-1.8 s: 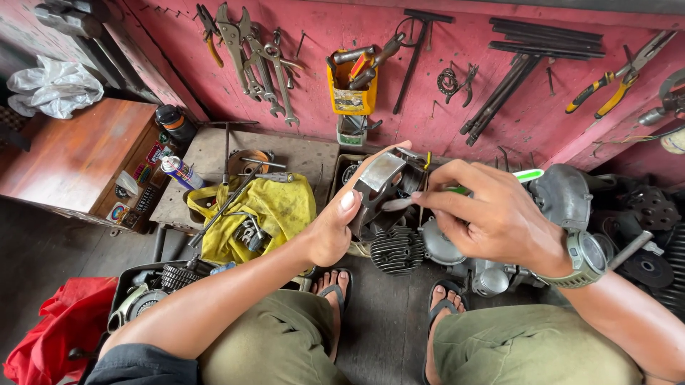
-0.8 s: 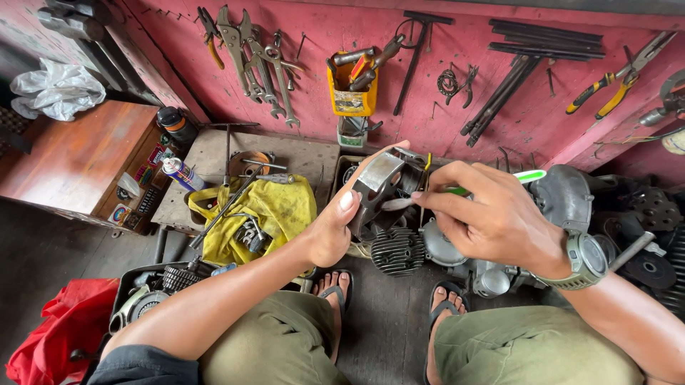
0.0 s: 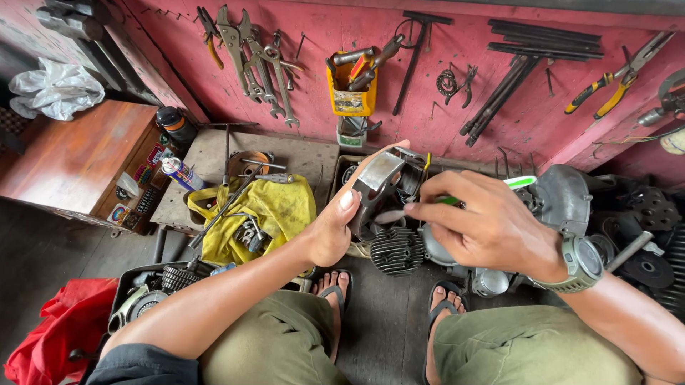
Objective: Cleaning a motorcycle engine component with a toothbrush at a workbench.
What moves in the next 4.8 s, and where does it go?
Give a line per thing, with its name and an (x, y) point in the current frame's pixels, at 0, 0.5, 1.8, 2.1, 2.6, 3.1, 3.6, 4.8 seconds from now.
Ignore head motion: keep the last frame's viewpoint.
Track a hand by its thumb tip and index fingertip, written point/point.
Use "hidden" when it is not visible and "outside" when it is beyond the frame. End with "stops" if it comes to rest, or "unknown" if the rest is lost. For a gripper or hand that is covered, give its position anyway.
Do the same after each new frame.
green and white toothbrush: (453, 200) (458, 192) (457, 195) (456, 198) (462, 190) (457, 198) (462, 190) (456, 198)
left hand: (364, 179)/(411, 156) (360, 177)/(403, 156) (363, 194)/(400, 138) (370, 199)/(404, 138) (372, 209)/(403, 141) stops
right hand: (428, 214)/(411, 215) (428, 207)/(416, 206) (429, 210)/(419, 208) (429, 213)/(416, 212) (435, 203)/(422, 200) (431, 211)/(415, 210) (435, 203)/(421, 200) (429, 210)/(412, 212)

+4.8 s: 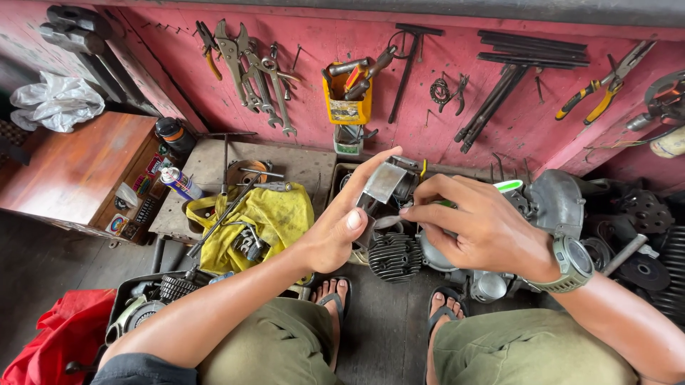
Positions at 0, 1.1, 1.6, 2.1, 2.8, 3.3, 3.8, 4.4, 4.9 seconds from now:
green and white toothbrush: (447, 203) (450, 199) (451, 198) (452, 195) (455, 190) (447, 200) (455, 191) (450, 199) (454, 193)
right hand: (422, 216)/(406, 218) (424, 213)/(411, 212) (425, 215)/(411, 212) (424, 213)/(412, 208) (427, 205)/(415, 200) (420, 215)/(409, 213) (427, 206)/(414, 201) (424, 214)/(410, 213) (425, 207)/(414, 203)

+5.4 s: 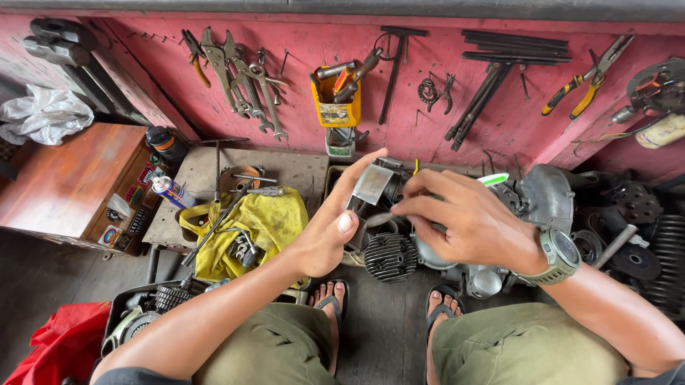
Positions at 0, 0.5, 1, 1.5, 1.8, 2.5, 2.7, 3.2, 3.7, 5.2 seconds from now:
green and white toothbrush: (438, 199) (444, 191) (440, 195) (444, 190) (447, 189) (445, 195) (448, 191) (440, 200) (450, 188) (450, 191)
right hand: (410, 214)/(398, 212) (414, 207)/(407, 204) (411, 211)/(405, 210) (414, 208)/(413, 207) (413, 204)/(417, 205) (412, 212)/(414, 214) (412, 208)/(415, 208) (410, 213)/(413, 218) (414, 201)/(418, 205) (416, 203)/(415, 207)

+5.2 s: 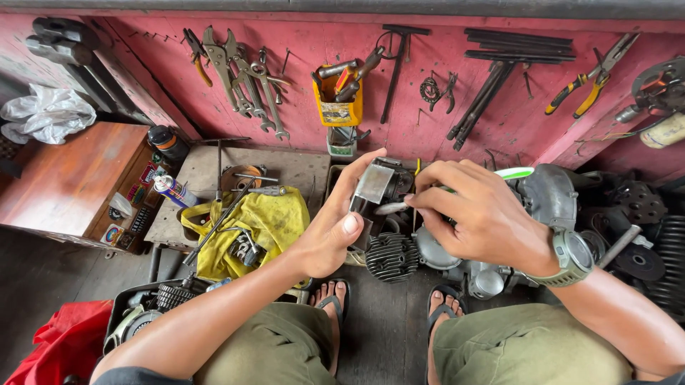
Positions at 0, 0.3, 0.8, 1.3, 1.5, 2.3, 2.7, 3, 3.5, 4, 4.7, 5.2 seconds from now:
green and white toothbrush: (453, 190) (453, 191) (443, 199) (445, 198) (447, 193) (439, 203) (441, 199) (443, 197) (444, 199) (450, 192) (447, 194) (444, 196)
left hand: (357, 216)/(384, 149) (357, 217)/(384, 149) (357, 216)/(388, 154) (351, 210)/(388, 152) (351, 212)/(389, 154) (351, 211)/(389, 154) (349, 208)/(386, 153) (350, 208)/(387, 153) (348, 204)/(387, 151) (349, 206)/(386, 151) (357, 212)/(383, 151) (357, 212)/(380, 150)
right hand: (418, 203)/(417, 207) (417, 204)/(419, 206) (412, 215)/(413, 218) (416, 215)/(415, 216) (415, 207)/(414, 209) (413, 218)/(409, 219) (411, 217)/(406, 218) (413, 215)/(409, 216) (412, 218)/(410, 219) (417, 205)/(412, 208) (415, 209)/(413, 207) (413, 214)/(410, 214)

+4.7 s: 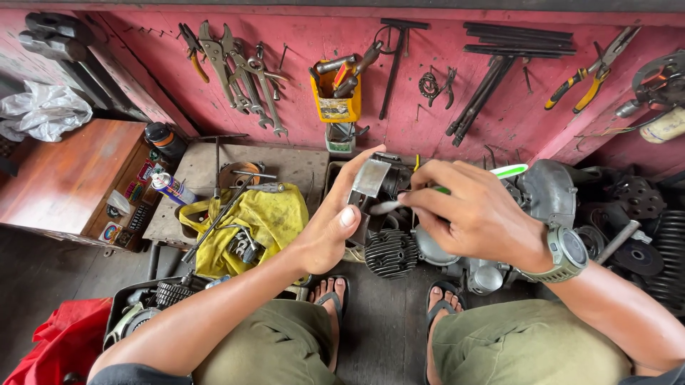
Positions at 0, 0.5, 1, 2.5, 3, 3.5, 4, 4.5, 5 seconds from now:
silver metal engine component: (372, 192) (373, 193) (372, 192) (365, 190) (366, 192) (365, 191) (361, 191) stops
left hand: (355, 209)/(382, 147) (355, 208)/(378, 146) (358, 209)/(379, 145) (353, 203)/(369, 137) (358, 210)/(370, 138) (355, 209)/(365, 136) (352, 208)/(365, 135) (346, 203)/(362, 133) (344, 200)/(366, 135)
right hand: (414, 205)/(412, 203) (411, 210)/(408, 210) (414, 201)/(410, 202) (413, 198)/(408, 194) (414, 197)/(407, 192) (412, 202)/(403, 200) (414, 196)/(408, 190) (409, 202)/(404, 199) (409, 200)/(405, 195)

